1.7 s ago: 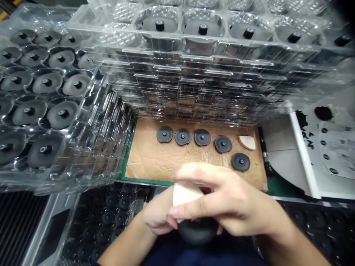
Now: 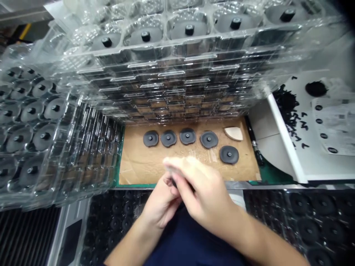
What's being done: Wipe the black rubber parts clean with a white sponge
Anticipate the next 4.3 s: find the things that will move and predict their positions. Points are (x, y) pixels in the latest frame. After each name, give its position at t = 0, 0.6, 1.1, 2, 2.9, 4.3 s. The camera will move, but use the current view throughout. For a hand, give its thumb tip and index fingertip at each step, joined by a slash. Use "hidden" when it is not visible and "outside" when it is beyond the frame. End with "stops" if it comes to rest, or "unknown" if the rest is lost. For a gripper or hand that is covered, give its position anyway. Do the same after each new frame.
white wedge sponge: (198, 181) (182, 185) (132, 183) hidden (182, 168) (182, 168)
black oval rubber part: (174, 181) (165, 186) (149, 198) hidden (183, 188) (227, 215)
left hand: (186, 185)/(184, 168) (154, 205)/(168, 168) (138, 206)/(161, 177) unknown
right hand: (183, 178)/(169, 171) (186, 187)/(174, 180) (150, 181)/(135, 187) (131, 187)/(121, 190) (202, 177)/(197, 174) (235, 225)/(237, 220)

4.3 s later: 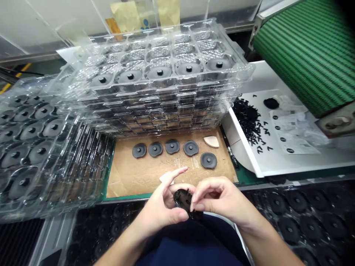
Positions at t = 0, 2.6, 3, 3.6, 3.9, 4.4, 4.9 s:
white wedge sponge: (166, 177) (166, 177) (168, 179) (171, 182) (166, 178) (127, 172) (159, 178)
black oval rubber part: hidden (352, 6) (167, 184) (134, 170) (139, 172) (139, 176) (143, 179)
right hand: (192, 210)/(194, 206) (301, 62)/outside (162, 204)/(168, 167) (168, 186)/(170, 177) (160, 181)/(162, 172) (134, 181)/(124, 180) (160, 182)/(154, 179)

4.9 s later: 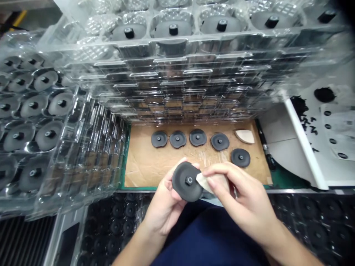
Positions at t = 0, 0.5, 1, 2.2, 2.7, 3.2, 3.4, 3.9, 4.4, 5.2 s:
white wedge sponge: (210, 183) (210, 172) (188, 191) hidden (195, 174) (194, 171) (194, 170) (176, 190) (195, 182) (191, 178)
black oval rubber part: (187, 182) (179, 171) (189, 176) (190, 183) (194, 196) (177, 177) (172, 172) (172, 174) (179, 176) (168, 169)
left hand: (182, 190)/(185, 163) (170, 176)/(173, 157) (188, 195)/(186, 163) (183, 195)/(190, 165) (197, 198)/(200, 172) unknown
right hand: (212, 188)/(205, 185) (208, 180)/(207, 169) (194, 189)/(179, 179) (201, 173)/(196, 173) (206, 186)/(182, 192) (191, 178)/(175, 182) (195, 166)/(188, 164) (177, 182)/(163, 178) (201, 189)/(189, 182) (195, 172)/(190, 170)

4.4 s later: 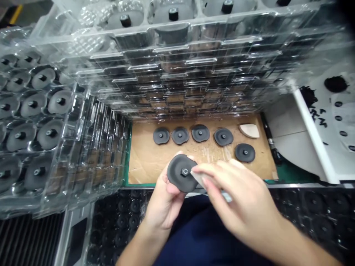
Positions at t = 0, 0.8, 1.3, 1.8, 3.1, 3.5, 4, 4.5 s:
white wedge sponge: (200, 178) (195, 174) (176, 175) (177, 182) (189, 171) (205, 179) (189, 192) (152, 211)
black oval rubber part: (183, 173) (172, 166) (175, 166) (176, 172) (189, 187) (184, 196) (190, 205) hidden
left hand: (176, 187)/(179, 154) (167, 172)/(168, 151) (179, 180)/(173, 153) (181, 181)/(171, 152) (187, 194)/(190, 164) (164, 206)/(188, 174) (192, 209)/(207, 184) (181, 202)/(185, 181)
right hand: (207, 185)/(194, 179) (199, 168)/(193, 166) (189, 184)/(175, 180) (197, 187)/(182, 185) (211, 178)/(191, 176) (205, 174)/(198, 171) (202, 193)/(179, 197) (179, 207)/(158, 209)

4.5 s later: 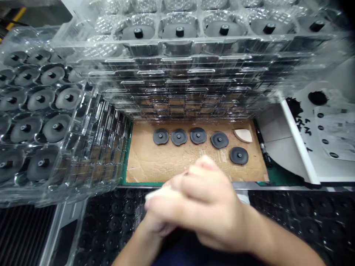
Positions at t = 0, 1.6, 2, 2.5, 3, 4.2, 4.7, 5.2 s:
white wedge sponge: (154, 197) (182, 185) (197, 165) stops
black oval rubber part: hidden hidden (205, 182) (215, 179) (210, 185) hidden outside hidden
right hand: (179, 191)/(160, 195) (214, 176)/(193, 181) (205, 159)/(198, 157) (229, 169)/(221, 162) (218, 190)/(207, 191) unknown

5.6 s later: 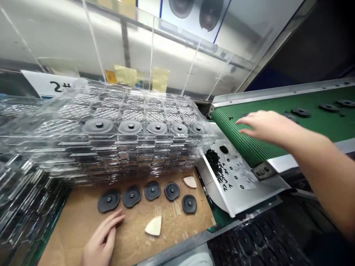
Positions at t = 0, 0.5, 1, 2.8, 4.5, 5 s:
white wedge sponge: (154, 226) (154, 226) (154, 226) outside (127, 262) (155, 229)
black oval rubber part: (245, 128) (239, 127) (180, 253) outside outside (122, 244)
right hand: (237, 130)/(238, 127) (234, 141)/(230, 120) (188, 240)/(164, 246) (134, 236)/(118, 244) (140, 239)/(122, 257) (154, 235)/(151, 225)

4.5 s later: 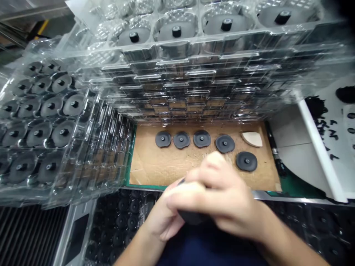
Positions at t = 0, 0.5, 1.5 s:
white wedge sponge: (180, 191) (200, 168) (176, 183)
black oval rubber part: (192, 210) (176, 177) (177, 179)
left hand: (190, 191)/(196, 175) (162, 178)/(177, 161) (181, 184)/(180, 168)
right hand: (195, 182)/(176, 189) (201, 173)/(197, 164) (178, 186)/(165, 185)

